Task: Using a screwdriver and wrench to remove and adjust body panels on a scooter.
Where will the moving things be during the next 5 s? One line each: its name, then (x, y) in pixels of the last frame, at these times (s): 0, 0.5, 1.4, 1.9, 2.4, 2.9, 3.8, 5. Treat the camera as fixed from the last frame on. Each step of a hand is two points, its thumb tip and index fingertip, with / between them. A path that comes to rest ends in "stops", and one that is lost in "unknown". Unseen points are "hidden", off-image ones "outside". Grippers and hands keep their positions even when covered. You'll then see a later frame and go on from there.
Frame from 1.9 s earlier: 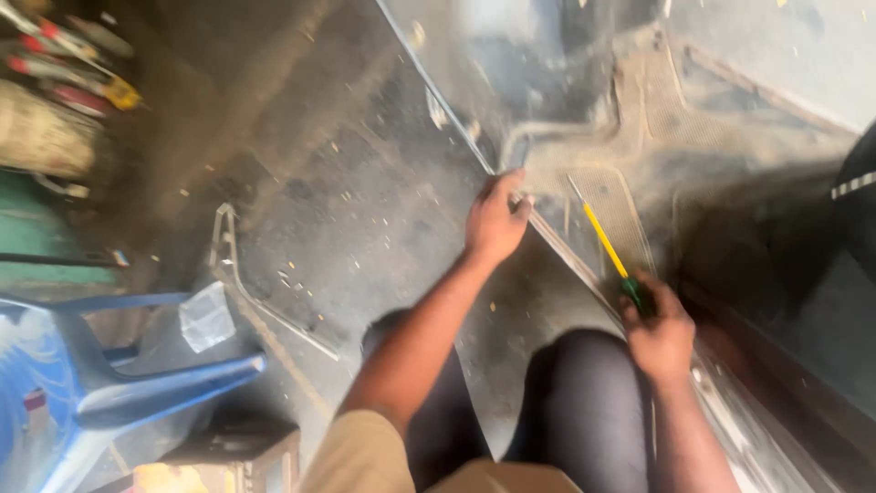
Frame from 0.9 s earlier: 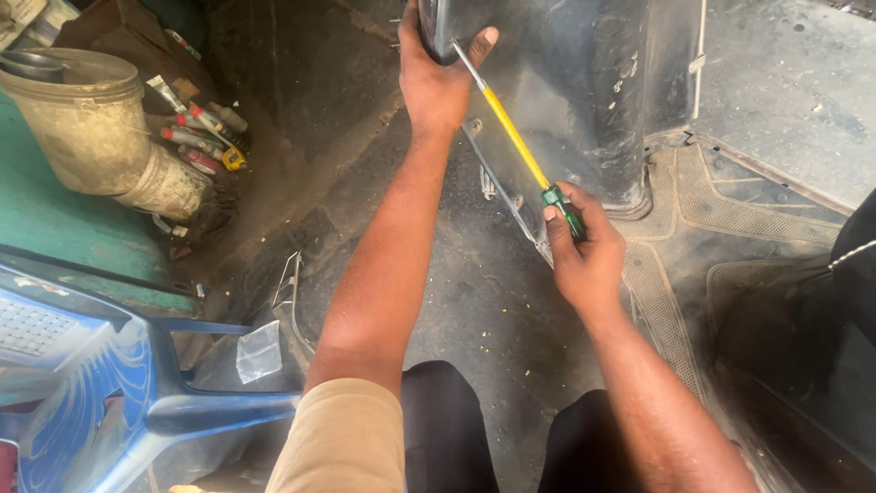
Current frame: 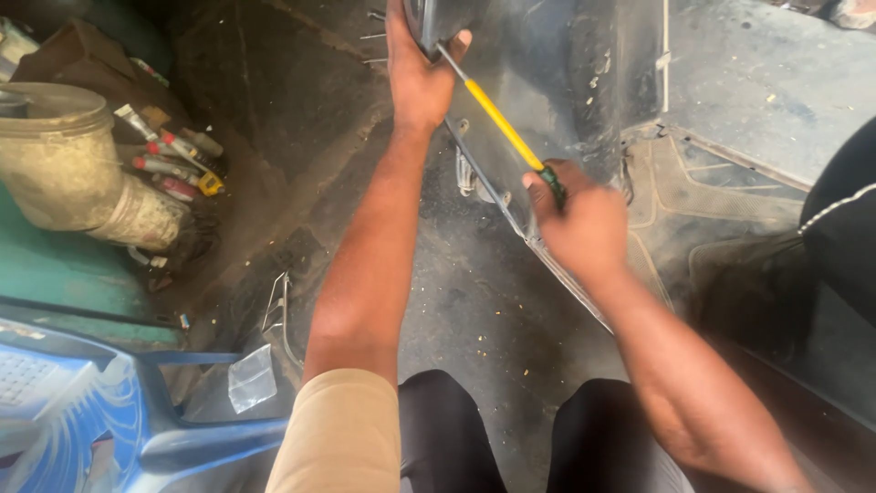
yellow screwdriver with green handle: (506, 130) (504, 142) (503, 122) (510, 125) (510, 125) (513, 130) (520, 125) (613, 275)
left hand: (464, 34)/outside outside (426, 59)/(414, 45) (492, 94)/(488, 92) (496, 96)/(498, 96) (495, 99)/(501, 91) (505, 92)/(506, 74) (435, 30)/(452, 25)
right hand: (527, 180)/(544, 171) (535, 183)/(515, 204) (533, 166)/(545, 141) (534, 182)/(546, 157) (568, 176)/(569, 158) (566, 188)/(552, 170) (576, 175)/(560, 161) (642, 318)/(645, 295)

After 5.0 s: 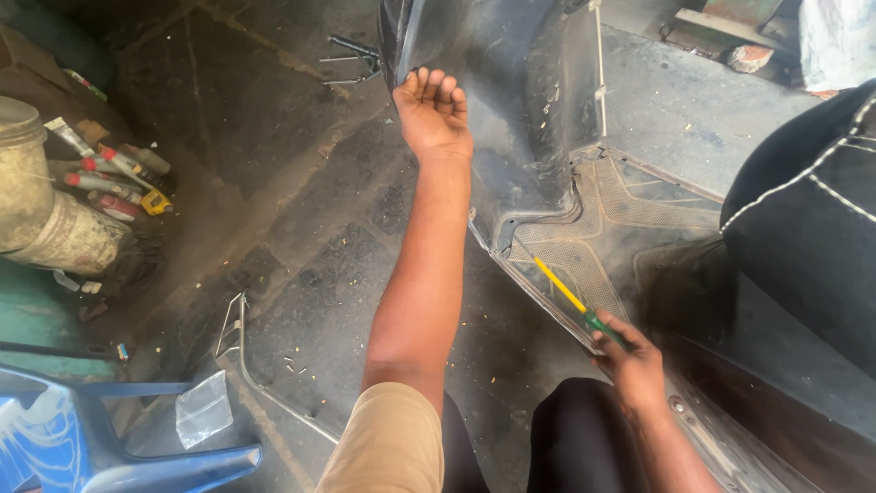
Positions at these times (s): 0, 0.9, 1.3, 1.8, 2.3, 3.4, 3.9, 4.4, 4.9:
yellow screwdriver with green handle: (571, 296) (570, 288) (570, 291) (569, 288) (569, 288) (567, 290) (596, 274) (590, 275) (565, 297)
left hand: (407, 75)/(422, 71) (417, 79)/(425, 76) (414, 90)/(427, 84) (415, 82)/(428, 78) (412, 85)/(426, 80) (408, 85)/(426, 82) (495, 237)/(492, 233) (497, 304)/(498, 313) (377, 359)/(369, 359)
right hand: (599, 334)/(599, 313) (591, 326)/(592, 302) (592, 327)/(592, 304) (591, 324)/(592, 302) (592, 326)/(593, 302) (590, 327)/(591, 304) (609, 320)/(614, 304) (603, 335)/(603, 303) (602, 338)/(594, 323)

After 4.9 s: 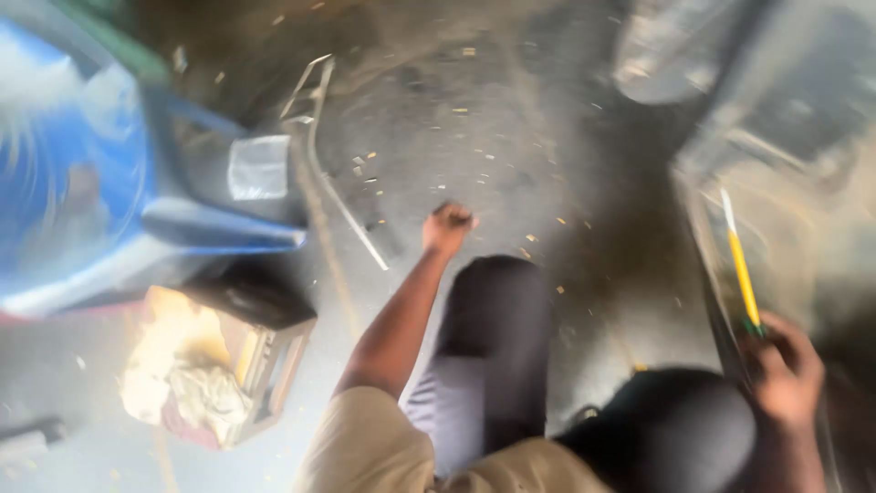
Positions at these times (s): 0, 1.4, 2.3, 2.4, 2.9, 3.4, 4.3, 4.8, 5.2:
yellow screwdriver with green handle: (743, 277) (574, 238) (600, 208) (597, 207) (586, 197) (588, 200) (589, 201) (584, 194) (582, 196)
left hand: (472, 222)/(463, 217) (509, 181)/(517, 178) (668, 216)/(680, 199) (659, 215)/(674, 199) (635, 188)/(657, 175) (642, 202)/(668, 195) (621, 194)/(645, 184) (613, 191)/(636, 185) (617, 194)/(639, 189)
right hand: (759, 343)/(760, 323) (587, 241)/(581, 221) (510, 211)/(518, 203) (510, 212)/(519, 205) (513, 207)/(522, 201) (506, 204)/(517, 196) (518, 199)/(540, 206) (514, 194)/(528, 194) (512, 200)/(525, 199)

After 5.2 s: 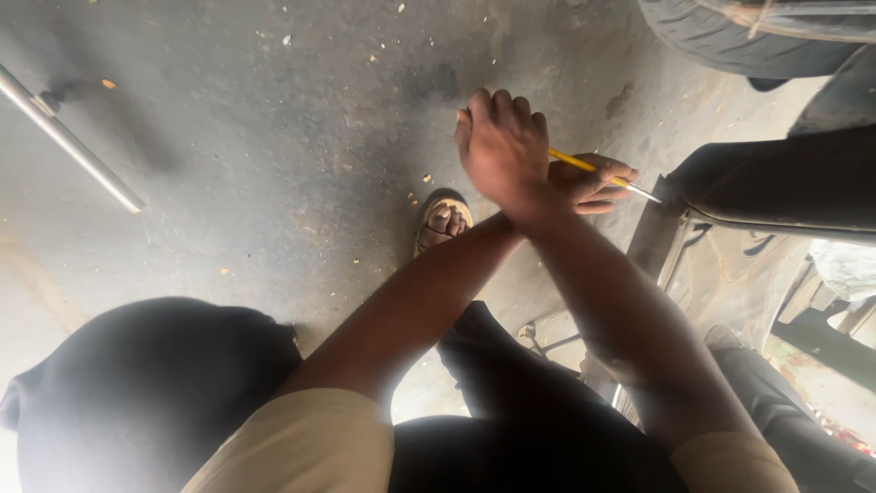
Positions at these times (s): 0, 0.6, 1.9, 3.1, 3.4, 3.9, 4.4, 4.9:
yellow screwdriver with green handle: (564, 157) (558, 159) (550, 161) (548, 165) (581, 180) (580, 176) (552, 163) (543, 167)
left hand: (608, 174)/(627, 169) (604, 181)/(621, 171) (600, 170)/(617, 161) (608, 176)/(628, 179) (606, 176)/(625, 176) (615, 184)/(629, 176) (610, 194)/(621, 169) (600, 176)/(618, 169)
right hand: (461, 119)/(476, 117) (454, 106)/(471, 121) (445, 111)/(461, 119) (437, 135)/(450, 137) (437, 150)/(454, 163) (434, 147)/(443, 145) (438, 142)/(454, 149) (437, 135)/(449, 134)

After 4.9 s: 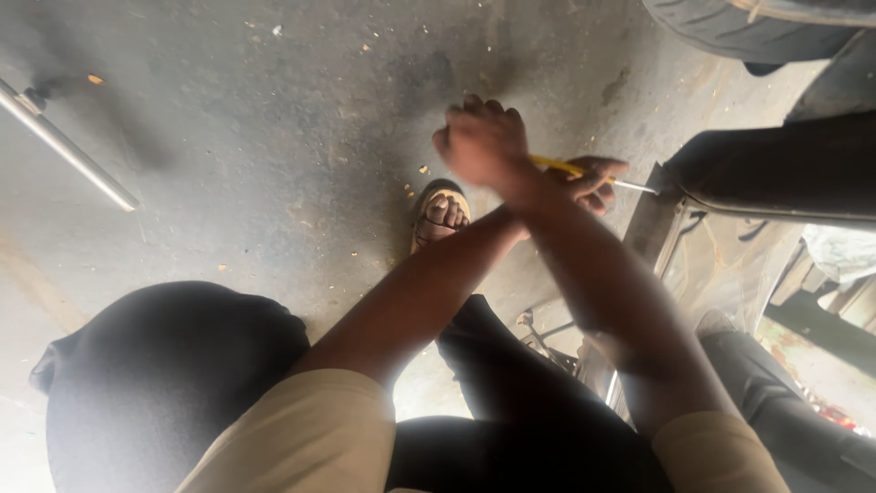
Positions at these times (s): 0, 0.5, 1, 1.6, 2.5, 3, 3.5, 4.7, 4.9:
yellow screwdriver with green handle: (547, 163) (546, 169) (555, 176) (561, 226) (580, 380) (595, 389) (574, 361) (711, 294) (696, 337)
left hand: (604, 171)/(621, 162) (610, 176)/(628, 168) (624, 200)/(636, 170) (648, 212)/(651, 186) (696, 129)/(698, 138) (723, 135)/(717, 143) (724, 115)/(723, 129) (730, 94)/(713, 112) (723, 97)/(707, 114)
right hand: (441, 133)/(452, 131) (443, 148)/(458, 151) (441, 157)/(456, 159) (442, 154)/(451, 157) (544, 392)/(545, 380) (563, 406)/(558, 401) (545, 383)/(543, 375) (685, 263)/(732, 244) (689, 257)/(739, 231)

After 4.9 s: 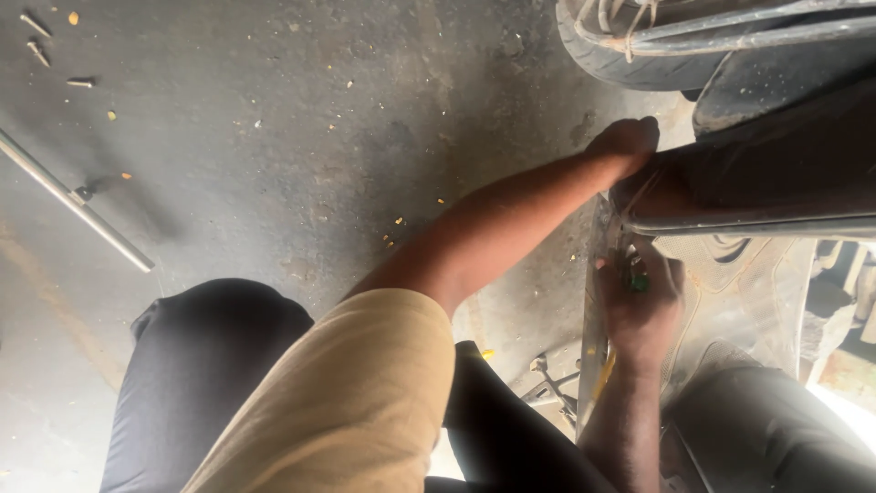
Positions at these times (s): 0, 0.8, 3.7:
yellow screwdriver with green handle: (616, 342) (561, 338) hidden
left hand: (651, 123)/(648, 140) (117, 111)/(101, 93) unknown
right hand: (600, 265)/(639, 237) (585, 272)/(582, 260) unknown

